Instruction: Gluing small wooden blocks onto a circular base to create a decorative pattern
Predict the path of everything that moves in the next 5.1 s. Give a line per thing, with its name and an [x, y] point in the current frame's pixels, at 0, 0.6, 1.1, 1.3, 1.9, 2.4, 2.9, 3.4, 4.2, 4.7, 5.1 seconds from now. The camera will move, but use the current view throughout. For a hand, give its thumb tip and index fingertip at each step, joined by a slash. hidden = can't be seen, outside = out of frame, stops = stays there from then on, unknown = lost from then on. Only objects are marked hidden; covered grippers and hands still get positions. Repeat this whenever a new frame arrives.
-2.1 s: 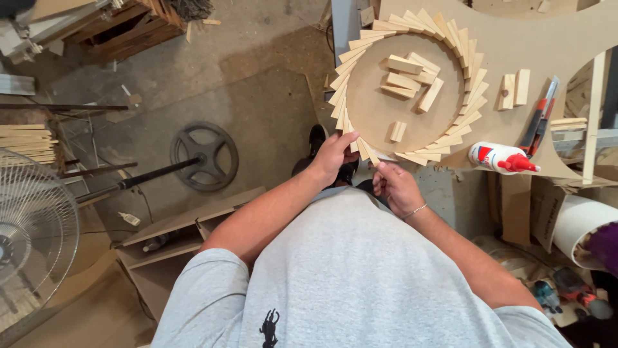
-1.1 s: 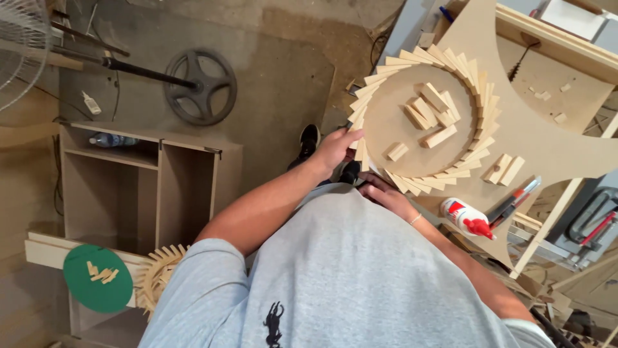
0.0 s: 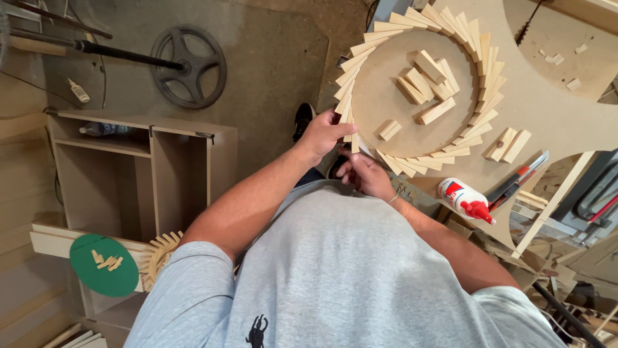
white glue bottle with red nozzle: [464, 198] [464, 198] [464, 198] [464, 198] [464, 198] [464, 198] [464, 198] [464, 198] [464, 198] [467, 201] [556, 188]
left hand: [358, 128]/[351, 119] [358, 127]/[350, 122] [358, 126]/[349, 121] [356, 126]/[348, 121] [358, 126]/[351, 117] [355, 119]/[351, 114] [353, 118]/[350, 113] [354, 119]/[349, 115] [353, 118]/[348, 114] [323, 98]/[331, 114] [316, 106]/[327, 117]
right hand: [354, 154]/[341, 152] [352, 150]/[340, 164] [350, 150]/[339, 164] [350, 152]/[338, 159] [341, 183]/[334, 178] [360, 162]/[353, 149] [359, 160]/[353, 147] [358, 159]/[352, 149] [374, 196]/[370, 187] [439, 201]/[484, 187] [515, 184]/[548, 172]

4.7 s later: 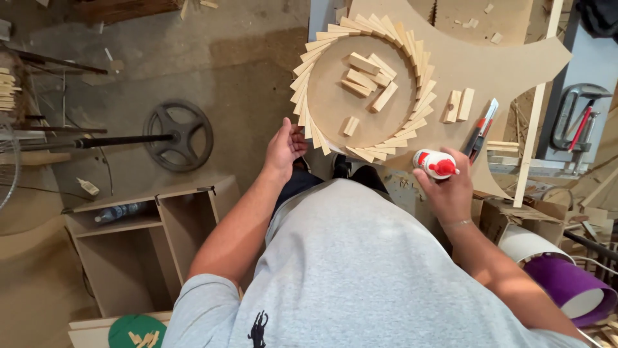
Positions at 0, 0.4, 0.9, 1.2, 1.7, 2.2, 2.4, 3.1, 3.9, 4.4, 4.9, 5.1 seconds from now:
white glue bottle with red nozzle: [436, 163] [493, 123] [502, 159] [519, 186] [349, 166] [334, 154] [330, 150] [333, 151] [337, 156] [341, 162] [342, 166] [339, 168]
left hand: [286, 118]/[299, 130] [282, 126]/[297, 134] [269, 140]/[275, 147] [254, 147]/[255, 155] [220, 142]/[214, 142] [219, 135]/[216, 136] [221, 134]/[217, 134] [222, 130]/[218, 131] stops
right hand: [416, 173]/[449, 147] [465, 133]/[489, 114] [499, 184]/[522, 151] [521, 200]/[538, 172] [339, 177]/[372, 171] [325, 163]/[355, 161] [321, 159]/[351, 157] [326, 158]/[353, 158] [330, 162]/[356, 163] [332, 168]/[359, 172] [331, 171]/[359, 175] [328, 172]/[356, 177]

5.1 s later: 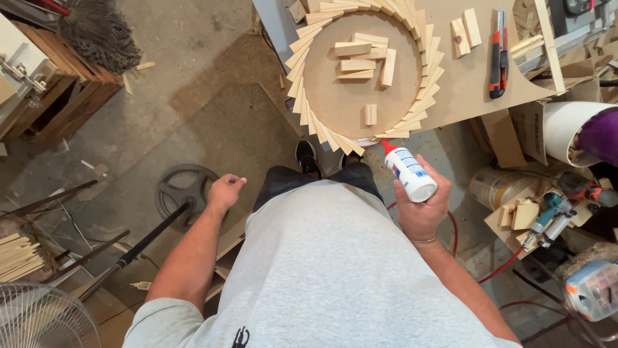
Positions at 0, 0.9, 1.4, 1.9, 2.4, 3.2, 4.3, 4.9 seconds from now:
white glue bottle with red nozzle: [408, 172] [395, 172] [401, 161] [394, 153] [400, 155] [399, 152] outside outside
left hand: [244, 180]/[240, 181] [245, 179]/[240, 180] [245, 180]/[240, 181] [246, 183]/[241, 183] [248, 183]/[243, 183] [247, 184]/[242, 185] [274, 172]/[276, 173] [322, 158]/[327, 159]
right hand: [393, 178]/[424, 168] [382, 179]/[413, 165] [391, 168]/[417, 153] [383, 162]/[408, 143] [389, 166]/[414, 145] [389, 161]/[413, 140] outside [425, 71]/[420, 58]

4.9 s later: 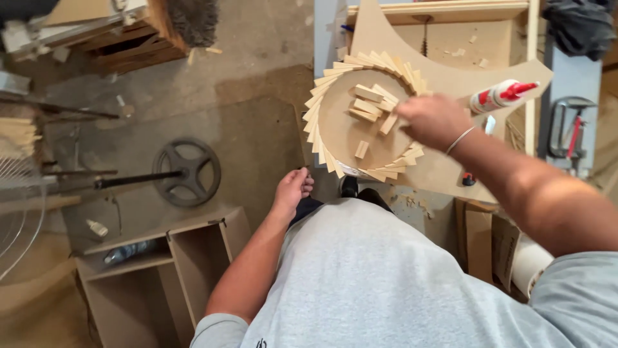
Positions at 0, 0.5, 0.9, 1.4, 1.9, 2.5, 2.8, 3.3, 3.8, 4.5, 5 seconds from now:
small wooden wedge block: [367, 107] [365, 106] [354, 149] [361, 192] [354, 205] [353, 193] [352, 182] stops
left hand: [305, 168]/[309, 173] [304, 174]/[307, 174] [338, 175]/[332, 161] [362, 190]/[364, 187] [353, 191]/[350, 198] [354, 181]/[352, 181] [324, 167]/[314, 161] [348, 166]/[336, 161] [354, 166]/[345, 167] stops
right hand: [408, 127]/[407, 115] [377, 126]/[384, 119] [373, 150]/[375, 151] [377, 187]/[366, 188] [364, 211]/[363, 215] [361, 206]/[357, 208] [360, 194]/[355, 197] [355, 188]/[351, 194] stops

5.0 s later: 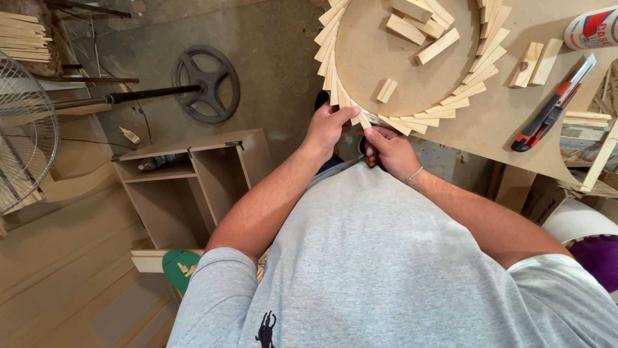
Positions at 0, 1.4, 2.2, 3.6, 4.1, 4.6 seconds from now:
small wooden wedge block: [406, 30] [406, 30] [406, 30] [406, 30] [406, 30] [385, 38]
left hand: [362, 107]/[354, 106] [349, 97]/[350, 100] [361, 106]/[355, 98] [361, 113]/[355, 103] [350, 110]/[349, 101] [292, 109]/[303, 110]
right hand: [366, 130]/[360, 135] [369, 134]/[364, 134] [366, 125]/[364, 145] [389, 132]/[386, 128] [417, 34]/[422, 22] [383, 48]/[391, 36]

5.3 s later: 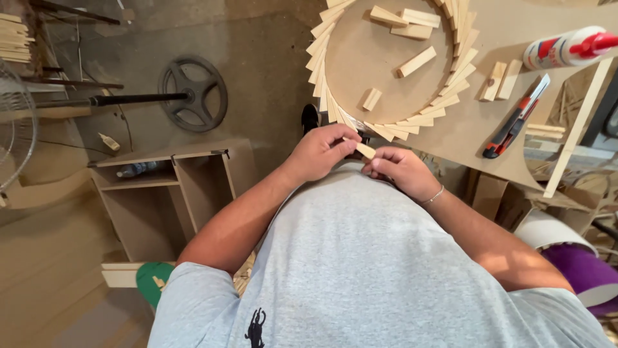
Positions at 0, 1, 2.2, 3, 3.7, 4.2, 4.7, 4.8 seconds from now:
small wooden wedge block: [360, 147] [362, 129] stops
left hand: [355, 141]/[361, 139] [344, 122]/[335, 121] [361, 117]/[350, 115] stops
right hand: [371, 161]/[367, 162] [365, 143]/[362, 153] stops

